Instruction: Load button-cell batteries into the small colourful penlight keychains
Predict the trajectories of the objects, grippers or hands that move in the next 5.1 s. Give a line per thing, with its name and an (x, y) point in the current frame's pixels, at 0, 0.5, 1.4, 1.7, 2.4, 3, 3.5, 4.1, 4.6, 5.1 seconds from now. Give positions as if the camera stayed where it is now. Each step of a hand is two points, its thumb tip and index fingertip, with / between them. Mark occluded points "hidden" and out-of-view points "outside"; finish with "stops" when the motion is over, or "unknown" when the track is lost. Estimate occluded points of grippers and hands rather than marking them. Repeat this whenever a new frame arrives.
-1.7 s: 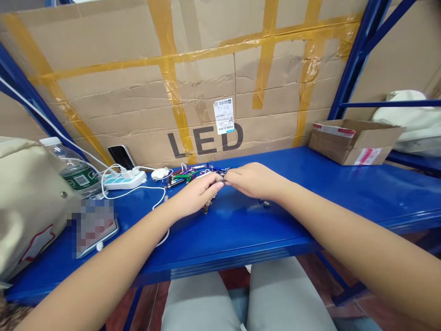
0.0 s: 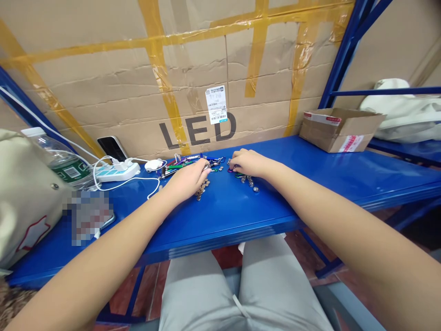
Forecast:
silver penlight keychain: (206, 166) (207, 169) (206, 164) (206, 166) (211, 166) (213, 166) (180, 159) hidden hidden hidden
penlight end cap with clip: (231, 165) (216, 166) (213, 164) (213, 165) (217, 165) (218, 166) hidden hidden hidden hidden
left hand: (210, 169)/(207, 171) (214, 168)/(209, 176) (211, 164)/(206, 172) (212, 168)/(210, 174) (215, 171)/(211, 173) (217, 169)/(210, 181) (183, 159)/(184, 154) (175, 163)/(178, 159) (174, 173)/(172, 175) (177, 173)/(174, 168)
right hand: (235, 168)/(231, 170) (219, 169)/(217, 169) (216, 168)/(219, 166) (216, 169)/(221, 168) (217, 167)/(223, 169) (218, 168)/(223, 168) (224, 162)/(223, 161) (239, 156)/(238, 160) (243, 152)/(241, 157) (241, 157)/(240, 160)

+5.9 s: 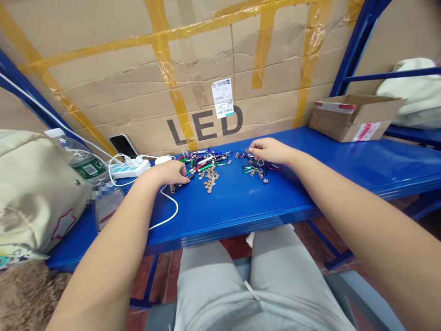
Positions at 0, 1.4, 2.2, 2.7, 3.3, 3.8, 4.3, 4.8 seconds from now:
black penlight keychain: (188, 176) (213, 166) stops
left hand: (188, 180)/(183, 180) (217, 169)/(217, 170) (213, 164)/(216, 162) (213, 166)/(216, 164) (216, 169)/(216, 168) stops
right hand: (250, 151)/(251, 156) (222, 165)/(218, 164) (223, 174)/(218, 172) (225, 176)/(222, 178) (222, 164)/(221, 164) stops

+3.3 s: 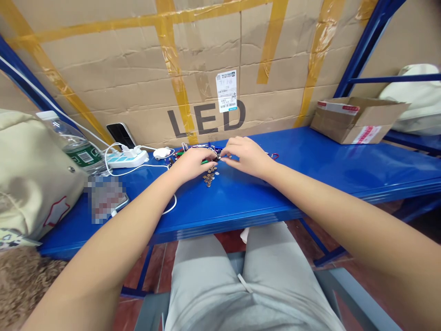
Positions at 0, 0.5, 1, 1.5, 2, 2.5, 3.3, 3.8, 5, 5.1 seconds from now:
right hand: (223, 158)/(222, 158) (222, 157)/(223, 158) (221, 161)/(222, 161) (222, 159)/(220, 160) (223, 157)/(220, 158) (222, 160)/(224, 158) (224, 159)/(225, 159) (226, 155)/(223, 149) (224, 170)/(221, 173) (222, 166)/(221, 169)

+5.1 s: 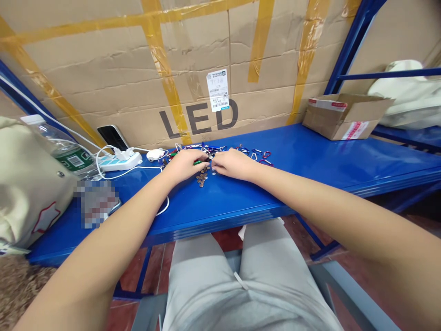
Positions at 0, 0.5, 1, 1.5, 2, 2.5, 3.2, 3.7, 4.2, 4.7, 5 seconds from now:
black penlight keychain: (206, 159) (209, 157) (208, 155) (202, 149) (204, 152) (209, 155) (202, 160) (207, 160) (212, 157) (212, 158) (214, 154)
button-cell battery: hidden hidden hidden hidden hidden hidden (244, 166) (245, 167) (220, 154) stops
left hand: (207, 163)/(208, 162) (211, 163)/(212, 162) (209, 161)/(210, 160) (205, 154)/(202, 155) (206, 157)/(205, 157) (210, 161)/(211, 159) (209, 162)/(206, 164) (210, 164)/(209, 164) (212, 163)/(215, 162) (212, 161)/(218, 158) (213, 158)/(216, 154)
right hand: (215, 166)/(214, 169) (213, 153)/(213, 156) (218, 155)/(210, 155) (213, 168)/(208, 167) (215, 163)/(215, 163) (214, 151)/(215, 153) (245, 166)/(244, 165) (246, 167)/(246, 167) (220, 156)/(220, 155) stops

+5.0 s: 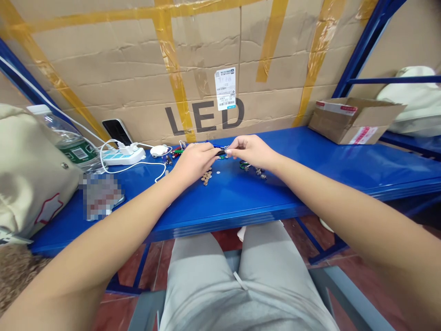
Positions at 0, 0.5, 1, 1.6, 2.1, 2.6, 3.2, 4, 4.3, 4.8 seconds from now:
black penlight keychain: (220, 153) (221, 149) (222, 152) (214, 149) (209, 146) (211, 150) (213, 152) (196, 145) hidden hidden
penlight end cap with clip: hidden hidden hidden (247, 157) (228, 155) (220, 154) (223, 152) hidden hidden hidden
right hand: (226, 152)/(229, 154) (226, 147)/(231, 151) (226, 147)/(231, 158) (246, 161)/(250, 162) (231, 157)/(230, 158) (220, 160)/(224, 154) (228, 156)/(230, 155) (231, 146)/(232, 148) (241, 141)/(239, 142) (235, 155)/(234, 155)

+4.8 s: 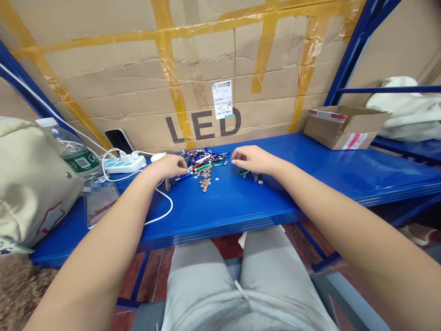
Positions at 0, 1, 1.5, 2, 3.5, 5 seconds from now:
blue penlight keychain: (183, 176) (211, 164) (212, 161) (212, 160) (202, 160) (213, 161)
left hand: (189, 172)/(185, 171) (212, 171)/(211, 167) (212, 162)/(214, 155) (215, 165)/(217, 155) (206, 162)/(211, 159) (213, 166)/(216, 162)
right hand: (233, 162)/(232, 162) (217, 167)/(217, 167) (221, 157)/(222, 159) (221, 152)/(225, 153) (211, 184)/(207, 185) (217, 167)/(218, 158)

